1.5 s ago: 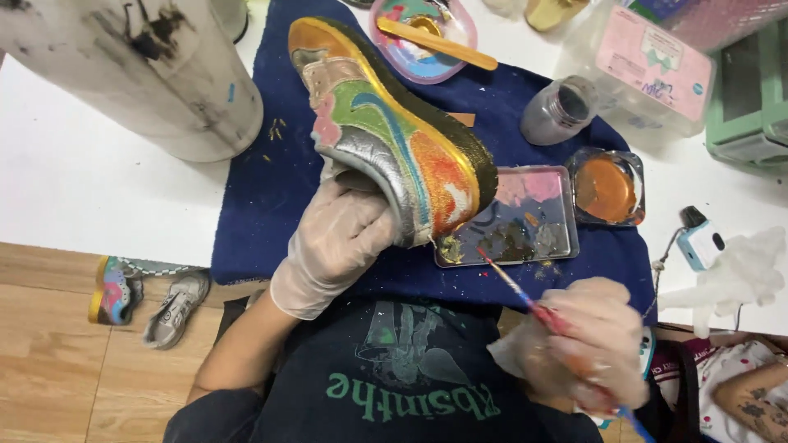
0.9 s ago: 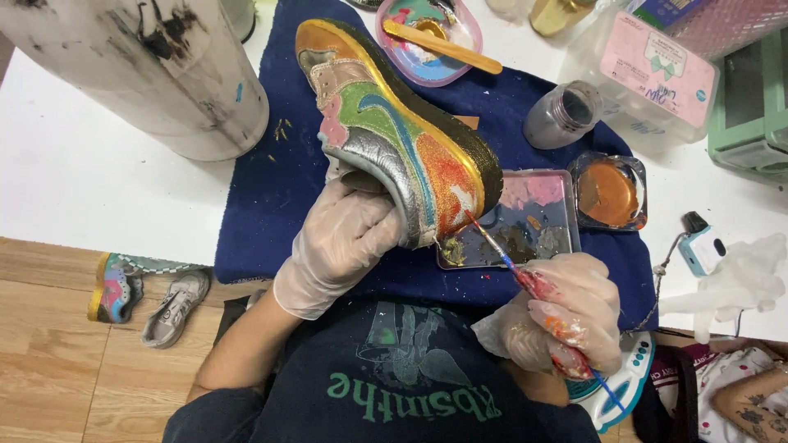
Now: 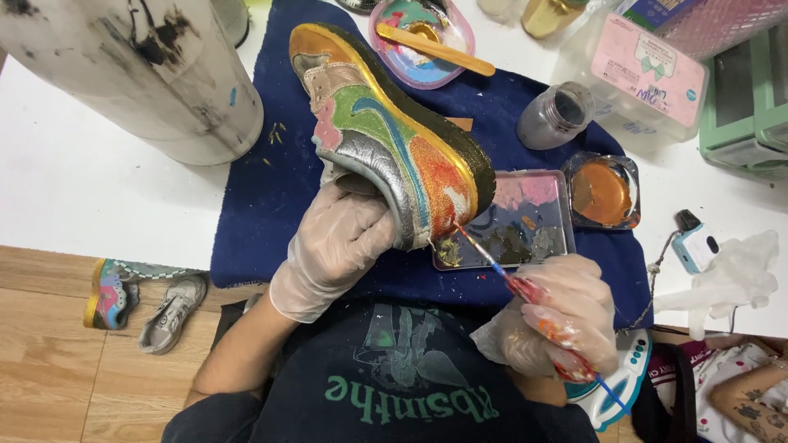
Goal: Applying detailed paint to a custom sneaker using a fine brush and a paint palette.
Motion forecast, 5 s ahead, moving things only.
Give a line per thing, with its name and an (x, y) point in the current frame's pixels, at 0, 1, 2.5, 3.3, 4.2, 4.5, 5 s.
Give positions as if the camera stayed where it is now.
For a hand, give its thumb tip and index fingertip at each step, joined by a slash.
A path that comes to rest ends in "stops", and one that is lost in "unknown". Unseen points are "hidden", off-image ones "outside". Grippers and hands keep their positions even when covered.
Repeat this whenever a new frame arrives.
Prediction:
thin blue paintbrush: (542, 315) (552, 314) (538, 321) (523, 252) (524, 251) (551, 270) (550, 320)
left hand: (386, 209)/(405, 204) (383, 210)/(405, 205) (387, 211)/(409, 201) (383, 211)/(408, 211) (398, 230)/(413, 233) (401, 225)/(415, 222) (387, 209)/(408, 203)
right hand: (564, 353)/(543, 317) (587, 350)/(553, 311) (552, 354)/(525, 319) (506, 243)/(495, 235) (506, 245)/(491, 234) (540, 262)/(504, 252) (553, 330)/(534, 314)

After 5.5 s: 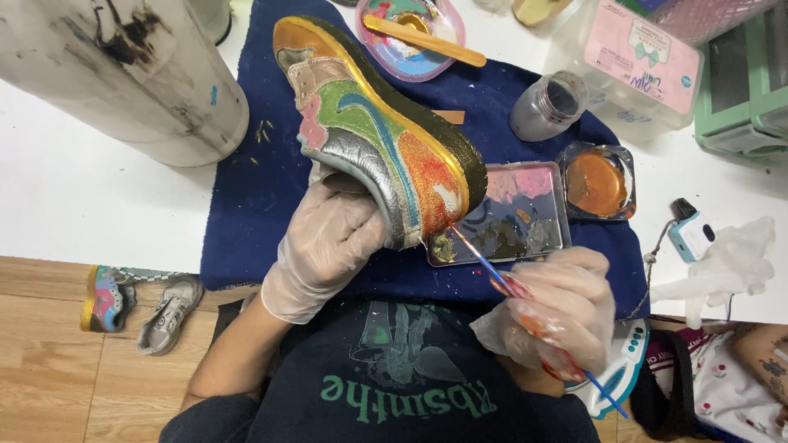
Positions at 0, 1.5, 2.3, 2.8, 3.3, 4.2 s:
thin blue paintbrush: (539, 320) (494, 253) (510, 239) (503, 248) (509, 241) (509, 256)
left hand: (378, 209)/(397, 203) (381, 211)/(394, 176) (377, 212)/(399, 196) stops
right hand: (526, 321)/(518, 305) (477, 246)/(467, 234) (490, 229)/(474, 227) (484, 236)/(474, 234) (488, 231)/(477, 228) (489, 245)/(475, 240)

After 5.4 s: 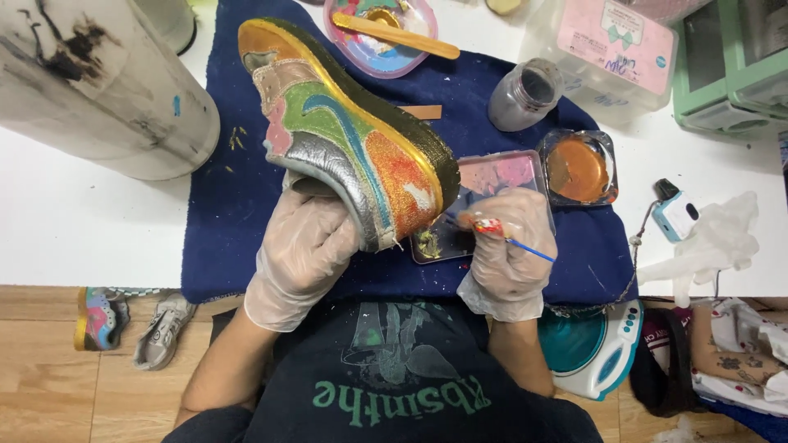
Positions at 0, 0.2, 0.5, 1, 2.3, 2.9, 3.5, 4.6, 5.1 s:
thin blue paintbrush: (497, 235) (495, 236) (492, 236) (495, 239) (491, 238) (492, 239) (494, 240) (562, 260) (557, 288)
left hand: (351, 212)/(378, 202) (353, 214)/(379, 204) (354, 216)/(379, 207) (355, 215)/(382, 208) (355, 216)/(380, 211) (355, 215)/(378, 210) (356, 214)/(378, 210) (351, 207)/(367, 214) (358, 223)/(378, 172)
right hand: (477, 223)/(461, 223) (472, 221)/(459, 224) (472, 224)/(459, 223) (477, 228)/(460, 224) (473, 224)/(459, 221) (473, 226)/(462, 222) (475, 227)/(464, 221) (570, 259)/(541, 244) (581, 303)/(545, 277)

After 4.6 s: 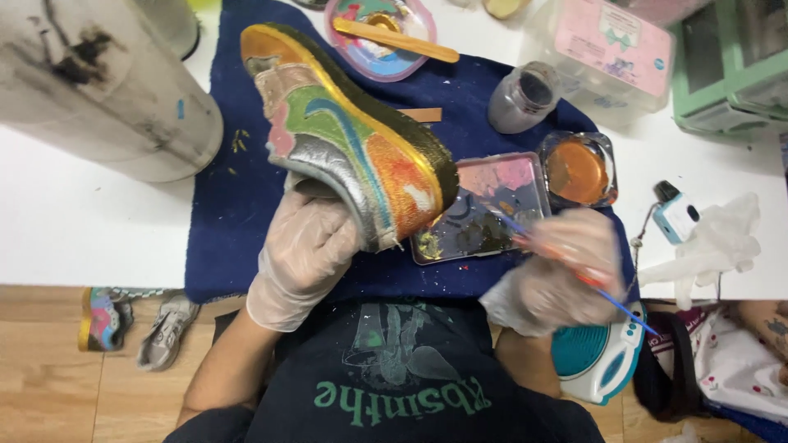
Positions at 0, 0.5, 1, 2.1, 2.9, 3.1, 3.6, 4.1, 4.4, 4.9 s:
thin blue paintbrush: (560, 262) (555, 289) (552, 282) (548, 256) (559, 258) (556, 261) (537, 253) (538, 252) (566, 241) (514, 233)
left hand: (352, 209)/(367, 216) (359, 225)/(379, 175) (355, 214)/(372, 209) (357, 212)/(374, 198) (355, 211)/(371, 205) (353, 216)/(373, 189) (358, 210)/(372, 205) (360, 212)/(373, 207) (357, 211)/(375, 206) (354, 209)/(373, 200)
right hand: (568, 261)/(540, 246) (578, 304)/(543, 279) (581, 301)/(535, 268) (576, 271)/(550, 241) (605, 287)/(577, 250) (589, 289)/(575, 252) (574, 272)/(541, 243) (569, 271)/(546, 241) (576, 237)/(552, 235) (492, 228)/(475, 219)

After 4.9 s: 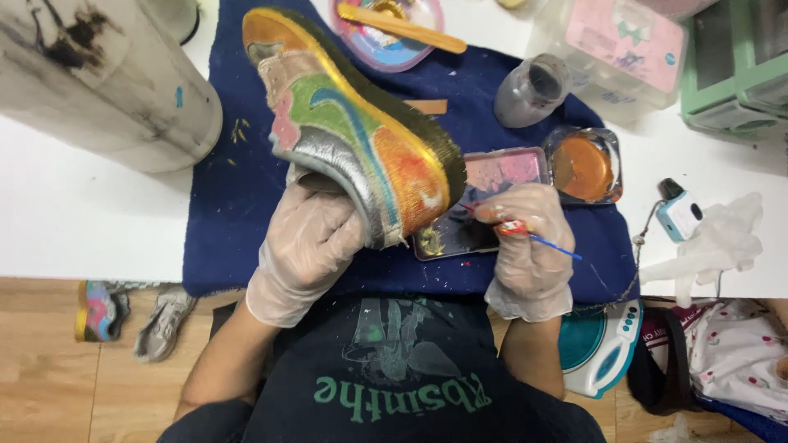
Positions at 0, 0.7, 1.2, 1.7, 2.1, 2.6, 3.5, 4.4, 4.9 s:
thin blue paintbrush: (522, 233) (508, 236) (562, 291) (549, 262) (553, 270) (556, 279) (549, 282) (533, 239) (515, 234)
left hand: (361, 206)/(381, 197) (375, 219)/(397, 217) (365, 207)/(380, 205) (364, 210)/(379, 206) (362, 209)/(377, 209) (364, 211)/(376, 209) (362, 211)/(382, 199) (359, 211)/(379, 212) (358, 210)/(381, 211)
right hand: (501, 226)/(482, 218) (497, 227)/(476, 221) (606, 327)/(580, 296) (591, 285)/(559, 252) (587, 292)/(560, 265) (590, 300)/(570, 275) (567, 302)/(556, 278) (526, 233)/(510, 236) (494, 219)/(489, 217)

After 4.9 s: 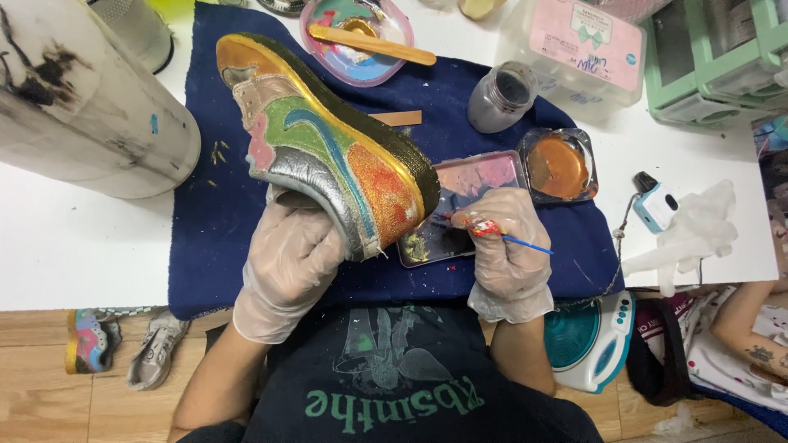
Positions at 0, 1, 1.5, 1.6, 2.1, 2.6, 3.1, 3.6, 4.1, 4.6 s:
thin blue paintbrush: (495, 234) (492, 234) (472, 241) (482, 233) (477, 250) (468, 240) (484, 236) (485, 235) (490, 237) (559, 286)
left hand: (339, 221)/(362, 220) (336, 218)/(368, 213) (333, 214)/(371, 214) (330, 212)/(367, 212) (330, 222)/(355, 214) (329, 216)/(352, 199) (326, 209)/(357, 199) (327, 220)/(361, 211) (329, 212)/(367, 204) (343, 220)/(357, 216)
right hand: (474, 221)/(469, 219) (472, 231)/(456, 225) (451, 241)/(438, 229) (458, 237)/(447, 227) (452, 246)/(439, 236) (442, 238)/(435, 228) (464, 234)/(448, 221) (469, 234)/(451, 221) (473, 235)/(456, 219) (599, 310)/(571, 294)

